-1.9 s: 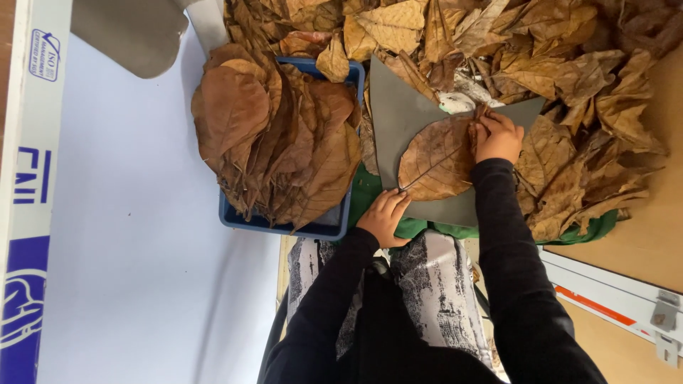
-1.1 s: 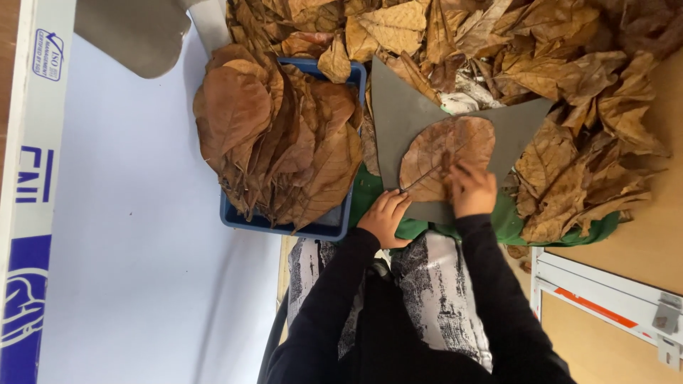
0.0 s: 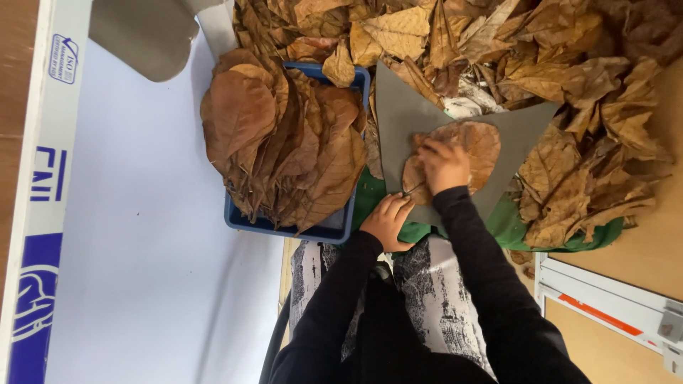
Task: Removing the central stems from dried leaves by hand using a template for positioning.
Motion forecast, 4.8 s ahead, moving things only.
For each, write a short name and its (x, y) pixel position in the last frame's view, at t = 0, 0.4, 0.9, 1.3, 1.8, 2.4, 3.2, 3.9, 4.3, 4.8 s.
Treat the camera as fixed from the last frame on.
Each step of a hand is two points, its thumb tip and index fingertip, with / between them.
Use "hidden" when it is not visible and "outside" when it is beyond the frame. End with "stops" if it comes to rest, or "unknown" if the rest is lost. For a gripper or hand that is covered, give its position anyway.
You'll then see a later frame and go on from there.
large oval brown leaf: (461, 155) (444, 161) (461, 155) (452, 158) (448, 163) (463, 154) (462, 152) (449, 163) (452, 159) (360, 120)
crumpled leaf wad: (420, 153) (479, 129) (405, 171) (445, 184) (486, 142) (419, 155) (433, 165) (479, 153) (498, 173) (473, 179)
left hand: (414, 241)/(417, 199) (414, 241)/(417, 199) (414, 240)/(415, 202) (414, 241)/(417, 198) (413, 240)/(417, 199) (414, 241)/(417, 199) (415, 241)/(418, 198) (415, 243)/(417, 199) (418, 188)/(393, 168) (333, 162)/(330, 170)
right hand: (420, 150)/(419, 148) (482, 126)/(485, 121) (405, 173)/(402, 170) (447, 180)/(445, 177) (488, 139)/(493, 133) (422, 154)/(419, 152) (434, 162)/(433, 157) (482, 151)/(482, 144) (505, 167)/(511, 160) (476, 178)/(479, 174)

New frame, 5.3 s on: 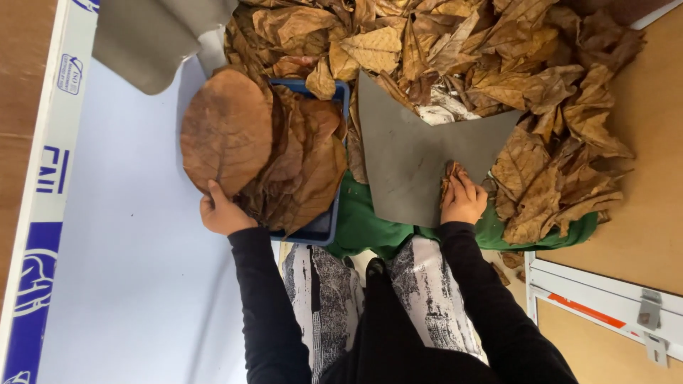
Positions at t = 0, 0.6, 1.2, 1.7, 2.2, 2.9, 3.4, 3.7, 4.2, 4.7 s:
crumpled leaf wad: (449, 183) (453, 177) (453, 173) (452, 177) (460, 181) (421, 161) (453, 152) (401, 177) (437, 152) (405, 172)
small brown leaf: hidden hidden hidden (438, 137) (421, 169) (415, 170) (426, 165) (433, 161) (420, 166) (433, 157)
left hand: (209, 183)/(219, 192) (405, 114)/(398, 101) (473, 46)/(481, 39) (411, 156)/(413, 150) (420, 225)/(403, 185) (425, 223)/(408, 182) (424, 225)/(406, 184) (420, 228)/(404, 193) (423, 224)/(406, 184) (421, 225)/(407, 192)
right hand: (452, 180)/(453, 177) (455, 178)/(455, 174) (456, 178)/(454, 171) (455, 179)/(456, 173) (465, 180)/(469, 175) (425, 159)/(423, 155) (457, 145)/(460, 140) (403, 177)/(402, 171) (441, 150)/(441, 143) (407, 168)/(407, 166)

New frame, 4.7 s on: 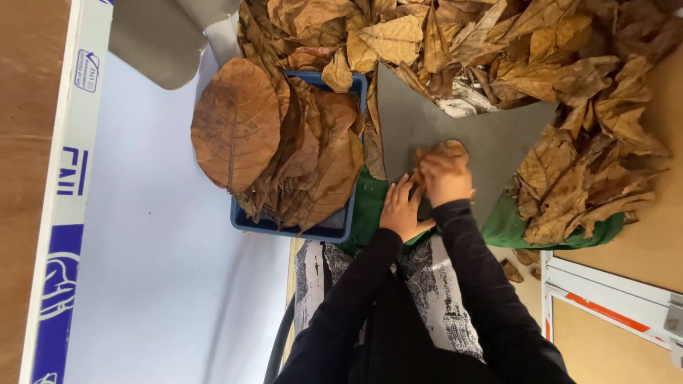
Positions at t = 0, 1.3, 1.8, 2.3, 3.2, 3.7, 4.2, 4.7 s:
crumpled leaf wad: (420, 169) (425, 163) (465, 145) (422, 170) (520, 172) (429, 171) (439, 150) (438, 152)
small brown leaf: (450, 153) (451, 149) (443, 160) (451, 154) (451, 153) (444, 147) (429, 163) (429, 165)
left hand: (436, 223)/(422, 189) (438, 220)/(423, 182) (439, 219)/(424, 179) (433, 222)/(420, 189) (418, 165)/(419, 168) (415, 177)/(412, 173) stops
right hand: (423, 164)/(424, 162) (429, 157)/(428, 152) (469, 139)/(473, 136) (425, 168)/(424, 164) (532, 158)/(533, 153) (430, 166)/(432, 159) (444, 144)/(445, 140) (443, 149)/(443, 149)

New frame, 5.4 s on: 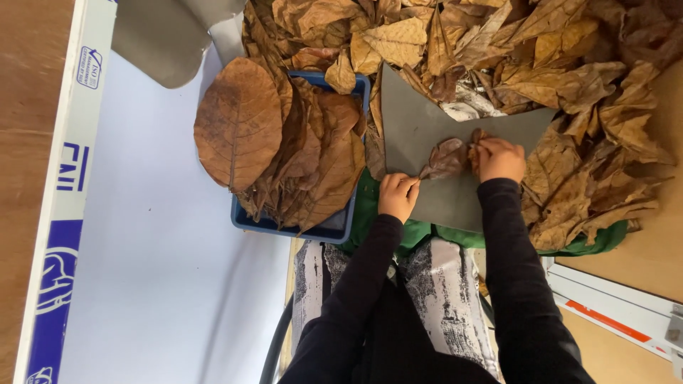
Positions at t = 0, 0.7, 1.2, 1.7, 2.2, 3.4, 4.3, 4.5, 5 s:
crumpled leaf wad: (476, 150) (421, 158) (457, 138) (433, 172) (479, 145) (464, 170) (469, 168) stops
small brown leaf: (446, 159) (454, 145) (442, 159) (455, 150) (449, 155) (426, 145) (240, 118) stops
left hand: (418, 181)/(417, 181) (416, 181)/(414, 182) (418, 181)/(416, 180) (417, 180)/(416, 182) (418, 180)/(416, 179) (400, 172)/(400, 171) (421, 116)/(420, 110) (501, 77)/(510, 67) (517, 47)/(518, 51)
right hand: (481, 146)/(483, 140) (425, 152)/(425, 150) (463, 127)/(468, 121) (439, 169)/(439, 165) (486, 136)/(492, 131) (470, 169)/(471, 164) (473, 168)/(474, 162) (475, 168)/(476, 162) (470, 171)/(472, 163)

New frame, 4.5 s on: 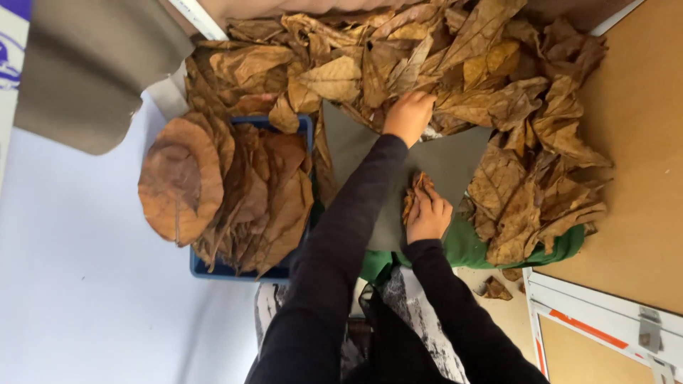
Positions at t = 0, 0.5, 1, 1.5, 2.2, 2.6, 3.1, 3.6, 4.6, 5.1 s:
crumpled leaf wad: (414, 196) (415, 195) (417, 195) (415, 196) (417, 197) (447, 209) (475, 232) (384, 200) (421, 204) (449, 177)
glossy dark reddish-brown leaf: hidden hidden hidden hidden hidden (378, 135) (403, 183) (419, 180) (409, 184) (409, 185)
long tan leaf: (475, 32) (475, 32) (475, 32) (475, 32) (442, 11) (462, 43) (462, 43) (462, 43) (462, 43) hidden
left hand: (430, 107)/(436, 97) (442, 77)/(444, 81) outside (437, 73)/(441, 68) outside (379, 151)/(381, 149) (368, 197)/(368, 184) (385, 226)/(379, 212) (383, 224)/(377, 206) (381, 223)/(378, 205)
right hand: (419, 196)/(418, 190) (416, 199)/(416, 191) (421, 199)/(419, 191) (419, 199)/(417, 192) (422, 199)/(419, 190) (457, 199)/(456, 196) (487, 225)/(491, 217) (388, 198)/(381, 191) (426, 202)/(423, 195) (454, 168)/(455, 160)

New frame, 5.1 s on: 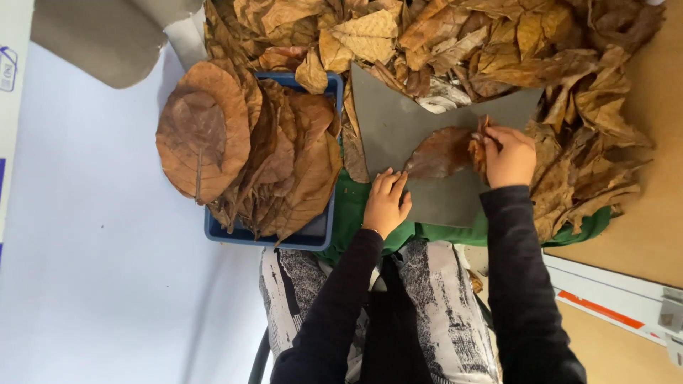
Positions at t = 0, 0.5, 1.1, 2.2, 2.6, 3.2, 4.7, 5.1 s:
crumpled leaf wad: (480, 147) (417, 154) (453, 134) (418, 159) (454, 166) (423, 161) (476, 151) (512, 153)
glossy dark reddish-brown leaf: (441, 153) (448, 141) (434, 154) (451, 140) (439, 153) (451, 138) (441, 152) (441, 157)
left hand: (408, 191)/(406, 172) (408, 191)/(407, 174) (409, 190)/(408, 171) (408, 190)/(408, 172) (409, 190)/(409, 171) (408, 190)/(409, 170) (406, 174)/(406, 173) (395, 163)/(399, 164)
right hand: (487, 138)/(488, 130) (425, 148)/(425, 138) (460, 127)/(466, 118) (423, 153)/(425, 145) (460, 160)/(462, 154) (430, 158)/(432, 150) (482, 147)/(487, 140) (527, 140)/(531, 129)

